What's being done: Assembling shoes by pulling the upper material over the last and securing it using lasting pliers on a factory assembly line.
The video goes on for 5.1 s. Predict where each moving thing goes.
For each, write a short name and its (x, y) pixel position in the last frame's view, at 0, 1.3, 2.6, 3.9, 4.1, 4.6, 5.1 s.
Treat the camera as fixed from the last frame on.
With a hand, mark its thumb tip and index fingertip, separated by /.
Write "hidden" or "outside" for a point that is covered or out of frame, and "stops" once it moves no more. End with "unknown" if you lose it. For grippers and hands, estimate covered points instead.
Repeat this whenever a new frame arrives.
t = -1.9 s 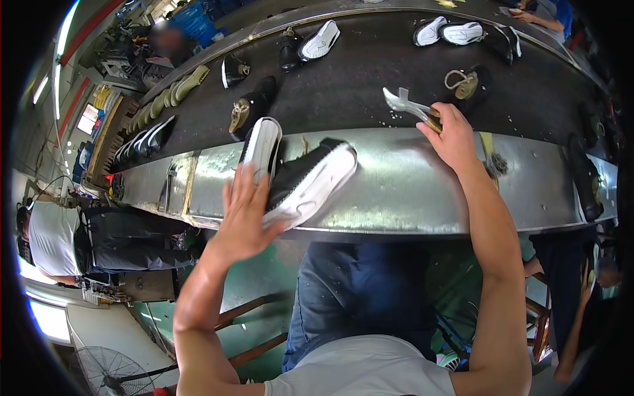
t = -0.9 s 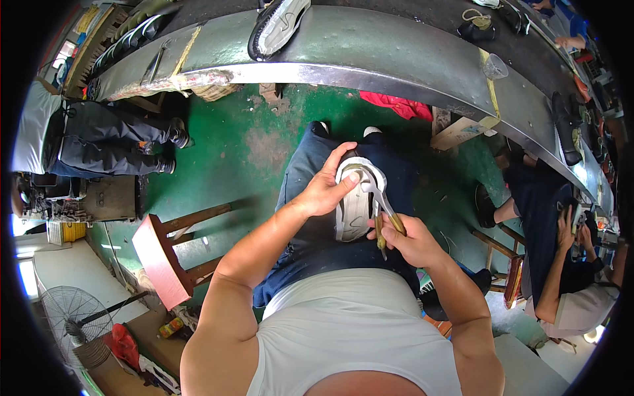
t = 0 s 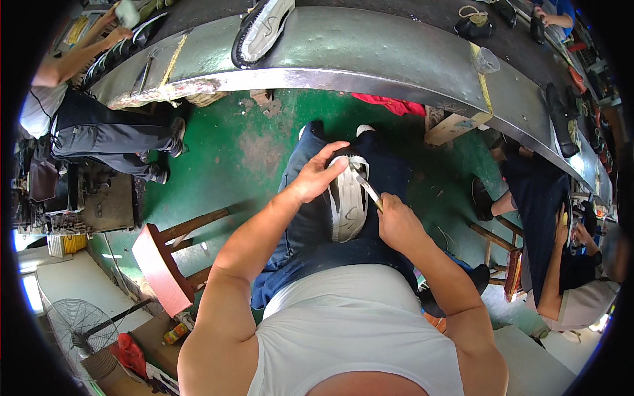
metal lasting pliers: (367, 187) (376, 215) (380, 182) (385, 207) (386, 207) (394, 199) (371, 200)
black shoe with white insole: (348, 200) (362, 196) (361, 193) (365, 197) (366, 198) (369, 201) (359, 196)
left hand: (347, 162)/(350, 146) (349, 228)/(337, 187) (351, 214)/(348, 184) (353, 184)/(346, 187) (356, 187)/(347, 192) (361, 169)/(352, 180) (340, 165)/(360, 175)
right hand: (378, 209)/(382, 202) (395, 231)/(391, 208) (387, 195)/(395, 195) (392, 232)/(389, 225) (393, 232)/(393, 231) (400, 216)/(404, 221) (377, 214)/(387, 215)

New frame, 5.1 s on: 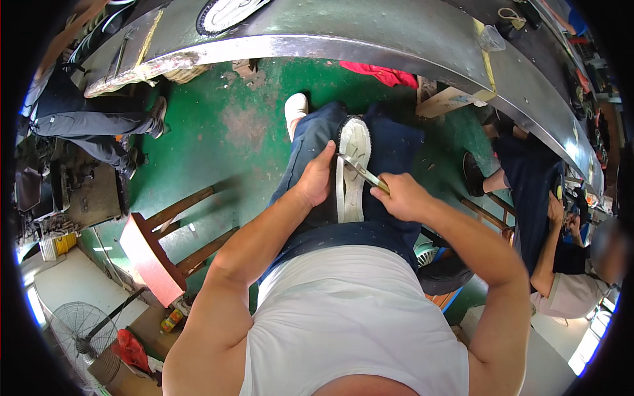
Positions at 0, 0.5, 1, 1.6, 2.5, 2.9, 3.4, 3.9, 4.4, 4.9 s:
metal lasting pliers: (365, 174) (366, 180) (377, 179) (381, 187) (371, 207) (365, 188) (370, 198) (367, 215) (371, 212) (361, 201)
left hand: (329, 138)/(351, 147) (345, 148)/(350, 142) (357, 149)/(357, 142) (353, 148)/(350, 144) (354, 148)/(355, 144) (353, 148)/(352, 145) (357, 152)/(352, 149) (352, 166)/(340, 145) (347, 190)/(328, 163) (330, 173)/(337, 161)
right hand: (372, 190)/(381, 190) (367, 199)/(372, 206) (386, 195)/(376, 200) (395, 212)/(393, 206) (392, 213)/(379, 192) (383, 190)/(385, 180) (381, 216)/(385, 214) (376, 229)/(388, 226) (382, 225)/(390, 232) (369, 215)/(380, 214)

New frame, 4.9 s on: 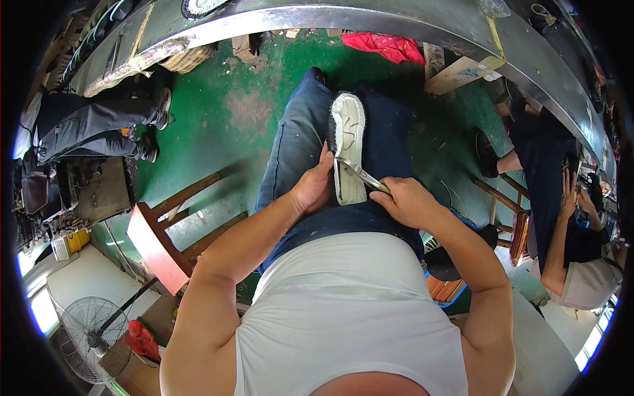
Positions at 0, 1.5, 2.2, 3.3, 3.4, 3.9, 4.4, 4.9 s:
metal lasting pliers: (365, 177) (396, 165) (399, 159) (405, 152) (406, 150) (379, 165) (364, 135) (375, 153)
black shoe with white insole: (347, 148) (358, 144) hidden outside stops
black shoe with white insole: (205, 6) (205, 6) hidden (326, 129) (332, 140) (347, 157) (340, 150) (342, 151)
left hand: (331, 148)/(340, 136) (362, 138)/(337, 114) outside (324, 92)/(312, 44) (333, 115)/(317, 63) (343, 128)/(340, 89) (338, 115)/(341, 88) (341, 112)/(344, 91)
right hand: (373, 192)/(386, 192) (398, 178)/(396, 188) (404, 164)/(393, 176) (404, 170)/(399, 172) (405, 174)/(400, 171) (381, 197)/(371, 185) (367, 156)/(370, 145) (381, 184)/(381, 176)

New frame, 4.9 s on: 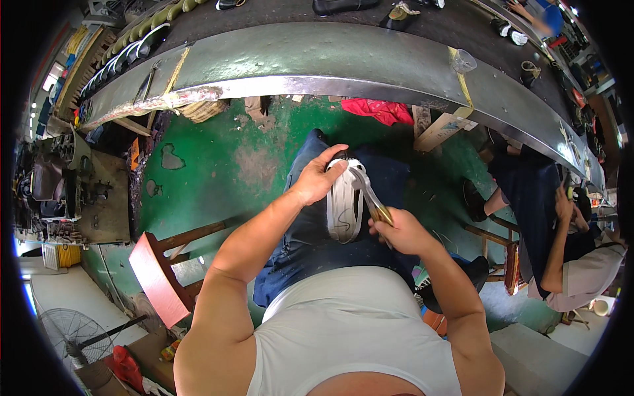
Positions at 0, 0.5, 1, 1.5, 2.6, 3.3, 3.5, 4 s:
metal lasting pliers: (372, 198) (401, 178) (378, 176) (389, 175) (362, 213) (384, 172) (367, 175) (394, 201)
black shoe with white insole: (345, 199) (349, 196) (353, 195) (363, 196) (360, 189) stops
left hand: (345, 165)/(347, 148) (341, 187)/(342, 160) (342, 202)/(348, 175) (349, 193)/(355, 187) (331, 182)/(338, 183) (350, 194)/(351, 171) (349, 199)/(346, 175) (337, 223)/(331, 183)
right hand: (378, 223)/(378, 217) (389, 200)/(388, 199) (365, 198)/(375, 191) (378, 198)/(376, 194) (369, 230)/(373, 217) (388, 192)/(391, 190) (376, 186)/(384, 189) (391, 214)/(389, 219)

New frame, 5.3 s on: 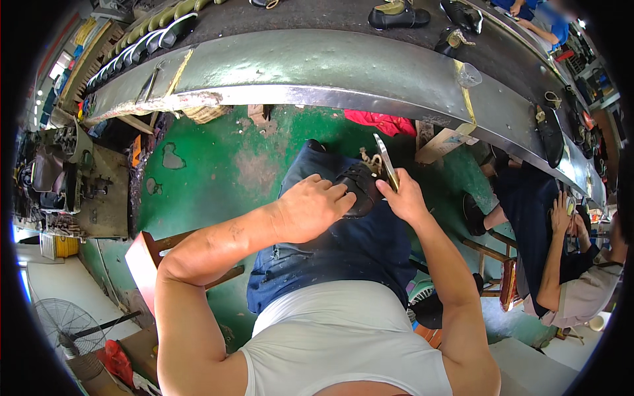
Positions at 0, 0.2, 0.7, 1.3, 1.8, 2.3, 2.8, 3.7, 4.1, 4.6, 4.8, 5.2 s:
metal lasting pliers: (386, 163) (387, 155) (403, 159) (417, 146) (401, 221) (383, 217) (392, 199) (362, 208) (384, 214) (379, 204) (369, 203) (367, 213)
black shoe with white insole: (357, 190) (363, 195) (376, 208) (397, 213) (361, 202) (365, 204) (363, 206) (344, 208) (350, 206) (360, 206) (351, 208) (354, 205)
left hand: (328, 214)/(347, 197) (335, 223)/(355, 208) (371, 251)/(385, 219) (394, 251)/(406, 214) (368, 211)/(353, 178) (357, 204)/(350, 198) (363, 177)/(360, 181) (350, 185)/(343, 182) (351, 211)/(330, 189) (354, 206)/(344, 209) (341, 185)/(349, 189) (356, 186)/(356, 182)
right hand: (379, 182)/(391, 178) (381, 175)/(393, 171) (394, 185)/(395, 175) (411, 165)/(418, 163) (400, 240)/(399, 235) (389, 240)/(390, 239) (406, 214)/(409, 213) (356, 223)/(357, 232) (385, 229)/(385, 234) (386, 220)/(392, 225) (377, 217)/(384, 217) (363, 230)/(361, 234)

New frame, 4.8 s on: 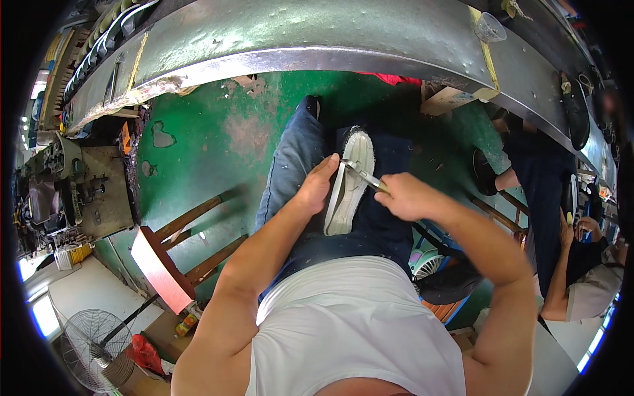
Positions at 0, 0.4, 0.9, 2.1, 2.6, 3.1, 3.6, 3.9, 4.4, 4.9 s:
metal lasting pliers: (368, 178) (366, 187) (401, 161) (379, 216) (369, 222) (370, 226) (380, 235) (397, 205) (396, 196) (397, 141)
black shoe with white insole: (348, 181) (351, 178) (353, 181) (354, 186) (356, 183) (360, 183) (357, 185) (346, 189) outside outside
left hand: (335, 156)/(346, 157) (352, 158)/(353, 150) (366, 162)/(355, 154) (363, 173)/(349, 154) (365, 184)/(348, 152) (364, 193)/(348, 152) (350, 222)/(326, 175) (336, 212)/(325, 174) outside (239, 106)/(259, 103)
right hand: (377, 196)/(386, 193) (362, 207)/(361, 209) (406, 180)/(403, 188) (383, 228)/(387, 223) (384, 239)/(388, 228) (384, 241)/(388, 236) (395, 253)/(396, 245) (392, 220)/(391, 221) (396, 210)/(392, 215) (411, 143)/(416, 123)

